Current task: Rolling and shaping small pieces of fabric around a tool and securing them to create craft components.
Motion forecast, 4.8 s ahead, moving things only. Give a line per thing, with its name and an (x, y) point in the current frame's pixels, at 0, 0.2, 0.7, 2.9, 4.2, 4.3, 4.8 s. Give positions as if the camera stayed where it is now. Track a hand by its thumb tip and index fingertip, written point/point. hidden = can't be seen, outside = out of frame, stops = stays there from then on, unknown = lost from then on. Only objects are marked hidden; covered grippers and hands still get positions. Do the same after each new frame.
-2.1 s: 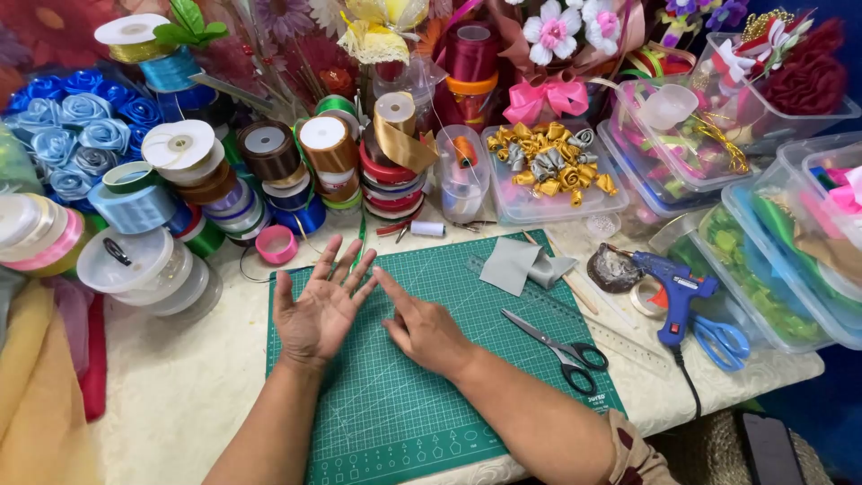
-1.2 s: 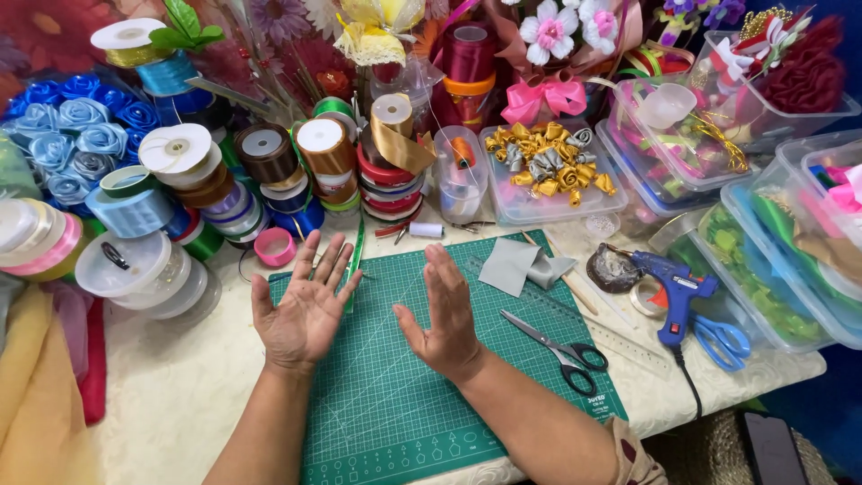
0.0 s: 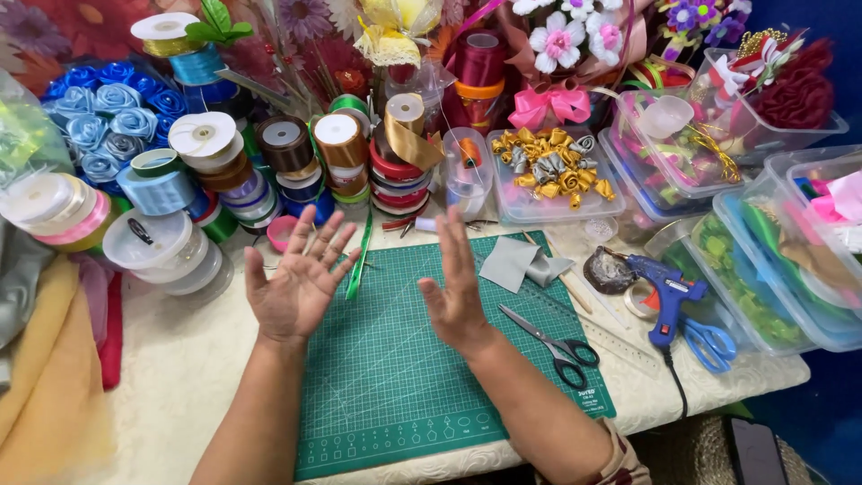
left hand: (240, 254)/(312, 207) (186, 259)/(265, 200) (20, 247)/(107, 190) (118, 440)/(159, 452) (140, 216)/(103, 190) (149, 204)/(125, 179) (181, 192)/(150, 169)
right hand: (424, 284)/(438, 218) (539, 320)/(517, 230) (484, 372)/(480, 332) (440, 381)/(432, 364) (448, 402)/(438, 386) (451, 400)/(440, 386) (451, 391)/(441, 380)

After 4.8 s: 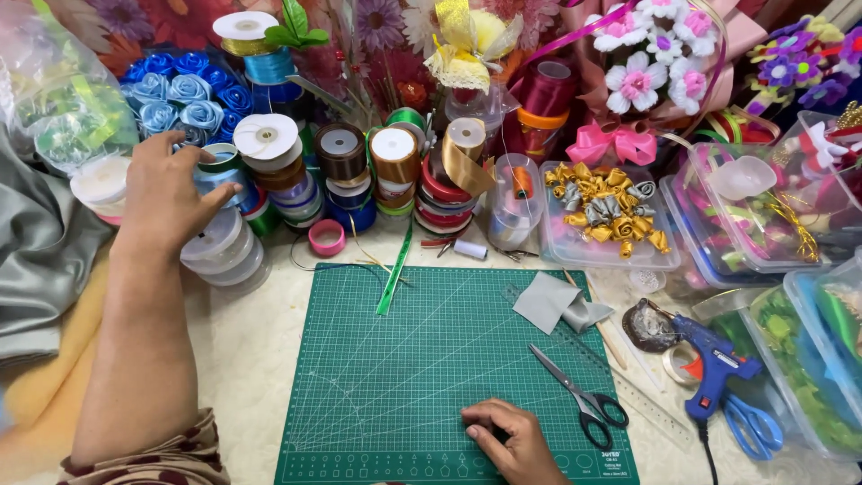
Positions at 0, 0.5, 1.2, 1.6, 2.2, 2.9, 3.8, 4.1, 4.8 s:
left hand: (235, 187)/(210, 160) (228, 190)/(208, 169) (224, 182)/(203, 161) (229, 191)/(214, 169) (226, 179)/(205, 168) (214, 177)/(208, 164) (456, 445)/(468, 408) (452, 438)/(467, 405) (526, 302)/(529, 303)

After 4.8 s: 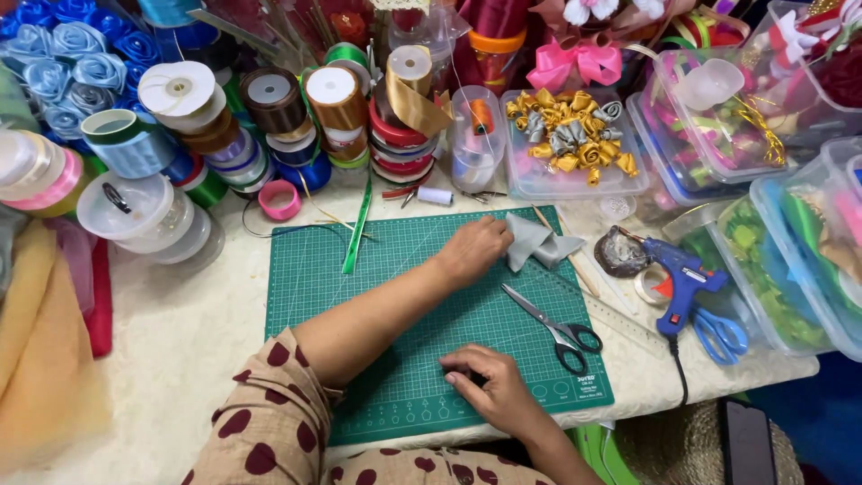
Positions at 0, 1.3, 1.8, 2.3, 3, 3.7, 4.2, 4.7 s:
grey satin fabric strip: (536, 244) (448, 153) (438, 194) (425, 234) (455, 233) (466, 230) (443, 214) (434, 193)
left hand: (498, 244)/(501, 245) (437, 177)/(470, 146) (412, 174)/(445, 163) (391, 206)/(396, 197) (425, 176)/(389, 94) (448, 211)/(457, 131) (447, 211)/(434, 128) (422, 184)/(414, 109)
right hand: (447, 374)/(439, 363) (447, 159)/(448, 157) (473, 192)/(468, 128) (460, 215)/(466, 206) (463, 182)/(461, 177) (469, 200)/(473, 164) (447, 196)/(453, 163) (440, 171)/(441, 161)

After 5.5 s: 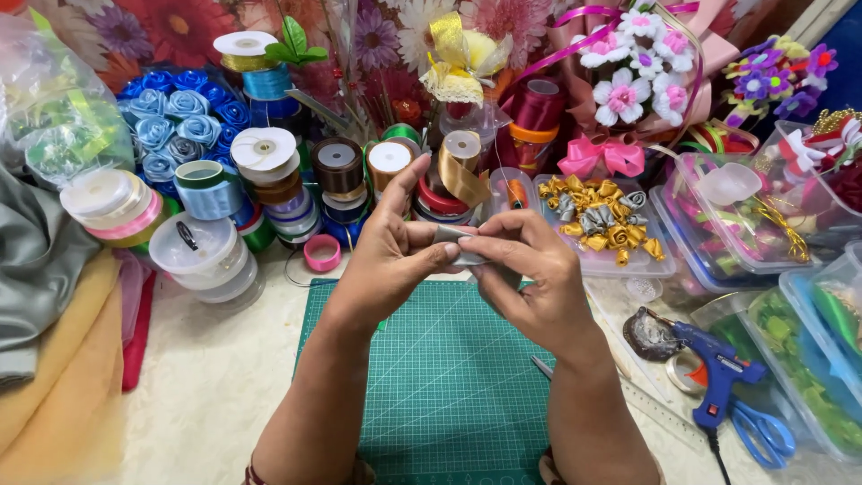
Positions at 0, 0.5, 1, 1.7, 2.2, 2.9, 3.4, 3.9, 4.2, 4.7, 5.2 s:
grey satin fabric strip: (465, 248) (465, 248) (468, 246) (479, 251) (470, 247) (464, 284) (489, 299) (492, 289) (495, 286) (539, 301) (542, 301)
left hand: (455, 249)/(428, 165) (414, 233)/(372, 144) (392, 223)/(349, 138) (378, 223)/(342, 138) (368, 223)/(329, 134) (456, 273)/(462, 173) (478, 260)/(465, 170) (487, 247)/(496, 230) (483, 238)/(495, 225) (492, 239)/(517, 243) (500, 244)/(524, 242)
right hand: (477, 256)/(463, 239) (505, 261)/(496, 252) (535, 261)/(525, 236) (571, 289)/(575, 269) (560, 258)/(567, 231) (494, 268)/(485, 251) (490, 249)/(486, 250) (495, 240)/(493, 231) (476, 243)/(479, 234) (510, 240)/(505, 236) (520, 235)/(512, 231)

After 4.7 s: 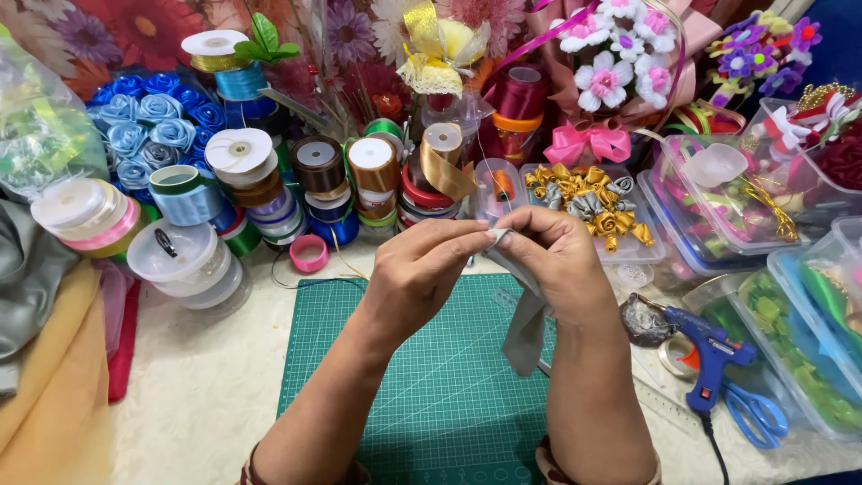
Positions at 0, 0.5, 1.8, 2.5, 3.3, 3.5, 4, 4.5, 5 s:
grey satin fabric strip: (523, 296) (526, 296) (510, 294) (521, 294) (511, 292) (506, 293) (519, 292) (514, 276) (508, 276)
left hand: (470, 236)/(496, 239) (480, 240)/(503, 237) (468, 228)/(480, 194) (474, 230)/(496, 197) (470, 231)/(453, 177) (472, 225)/(484, 191) (486, 241)/(467, 175) (472, 239)/(440, 166) (476, 226)/(487, 190)

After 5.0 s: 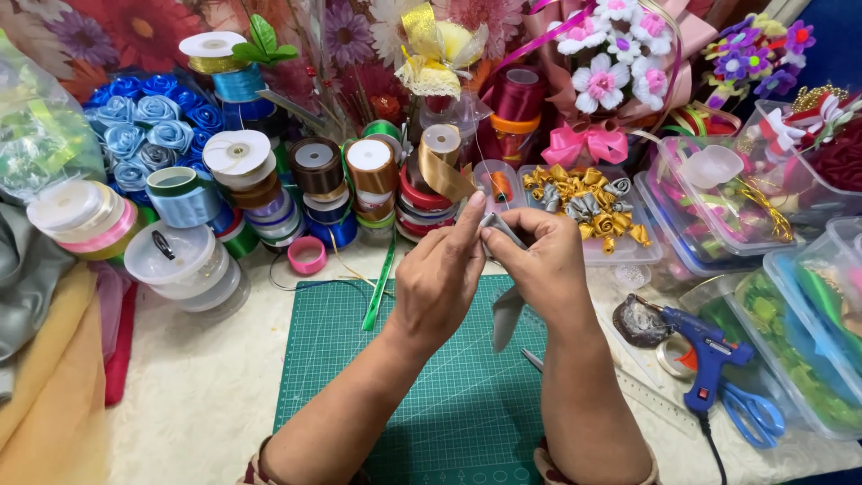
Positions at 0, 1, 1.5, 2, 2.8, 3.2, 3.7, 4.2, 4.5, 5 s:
grey satin fabric strip: (505, 276) (508, 271) (508, 271) (514, 257) (513, 246) (516, 246) (527, 259) (519, 251) (516, 250) (508, 250)
left hand: (474, 226)/(485, 191) (471, 231)/(478, 232) (481, 233)/(486, 231) (482, 246)/(485, 238) (481, 231)/(488, 232) (482, 235)/(493, 237) (494, 259)/(495, 248) (488, 248)/(492, 241) (483, 241)/(486, 241) (477, 241)/(485, 240)
right hand: (482, 230)/(476, 235) (487, 230)/(481, 230) (489, 225)/(485, 227) (492, 243)/(489, 243) (497, 233)/(494, 241) (493, 237)/(497, 247) (502, 253)/(506, 264) (504, 256)/(502, 259) (501, 248)/(500, 244) (492, 248)/(486, 247)

